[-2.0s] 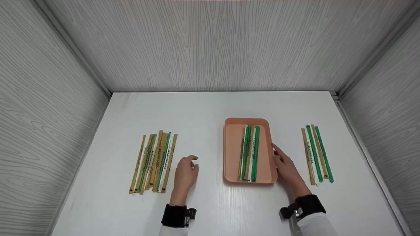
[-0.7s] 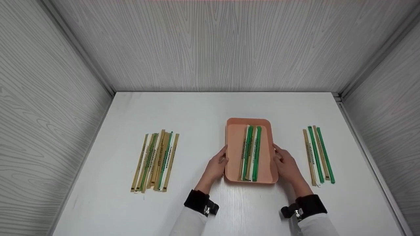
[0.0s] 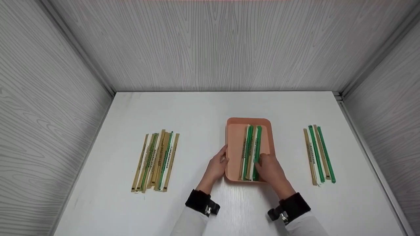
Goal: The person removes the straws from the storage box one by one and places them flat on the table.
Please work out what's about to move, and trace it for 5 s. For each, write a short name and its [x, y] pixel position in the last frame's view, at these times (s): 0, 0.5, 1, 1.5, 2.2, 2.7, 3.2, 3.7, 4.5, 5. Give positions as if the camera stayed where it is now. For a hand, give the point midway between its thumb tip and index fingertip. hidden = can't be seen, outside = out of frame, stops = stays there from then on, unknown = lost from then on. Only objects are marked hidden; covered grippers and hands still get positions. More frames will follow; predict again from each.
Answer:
green wrapped straw: [258, 153] [258, 153] [259, 153] [261, 153] [272, 142] [306, 145] [313, 154] stops
right hand: [255, 157] [253, 159] [256, 162] [256, 161] [271, 148] [306, 152] [315, 161] [307, 155] [253, 161] [254, 159]

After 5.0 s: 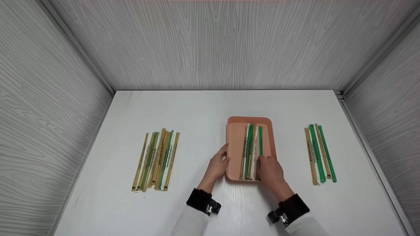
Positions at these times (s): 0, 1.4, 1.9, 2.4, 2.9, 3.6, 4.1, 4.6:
green wrapped straw: [261, 153] [272, 139] [297, 140] [308, 153] stops
right hand: [255, 158] [273, 150] [298, 151] [309, 159] [309, 158] [266, 155] [251, 156] [250, 159]

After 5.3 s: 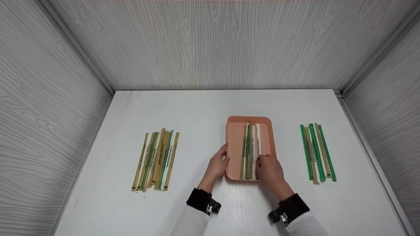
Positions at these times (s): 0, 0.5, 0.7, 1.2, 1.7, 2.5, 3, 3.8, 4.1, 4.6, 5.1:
white wrapped straw: [259, 151] [257, 151] [261, 145] [293, 138] [308, 149] [311, 152] stops
right hand: [255, 159] [255, 157] [258, 153] [291, 146] [306, 155] [299, 152] [263, 153] [250, 158] [252, 158] [253, 157] [256, 154]

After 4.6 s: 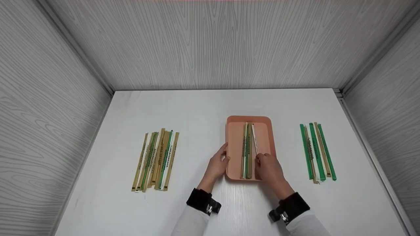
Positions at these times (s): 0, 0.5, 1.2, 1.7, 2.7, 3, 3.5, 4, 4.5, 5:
white wrapped straw: [257, 150] [258, 146] [278, 140] [309, 142] [319, 152] stops
right hand: [253, 157] [256, 153] [275, 148] [310, 149] [304, 150] [274, 148] [249, 157] [244, 158] [245, 158] [248, 157]

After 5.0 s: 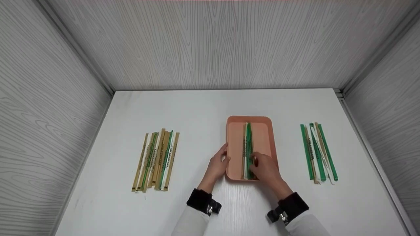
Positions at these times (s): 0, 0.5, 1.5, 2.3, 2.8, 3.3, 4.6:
brown paper-wrapped straw: [252, 148] [264, 137] [320, 143] [323, 151] stops
left hand: [226, 146] [226, 146] [226, 146] [226, 146] [226, 146] [226, 146] [238, 145]
right hand: [248, 158] [260, 149] [318, 155] [323, 160] [298, 150] [278, 146] [272, 146]

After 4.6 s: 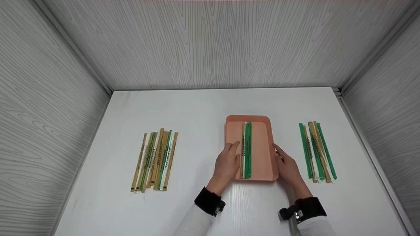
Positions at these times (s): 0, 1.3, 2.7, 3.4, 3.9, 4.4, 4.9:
tan paper-wrapped straw: [242, 150] [242, 150] [249, 148] [212, 135] [174, 144] [165, 157] [166, 160]
left hand: [237, 145] [240, 162] [238, 156] [206, 146] [170, 157] [156, 166] [159, 165]

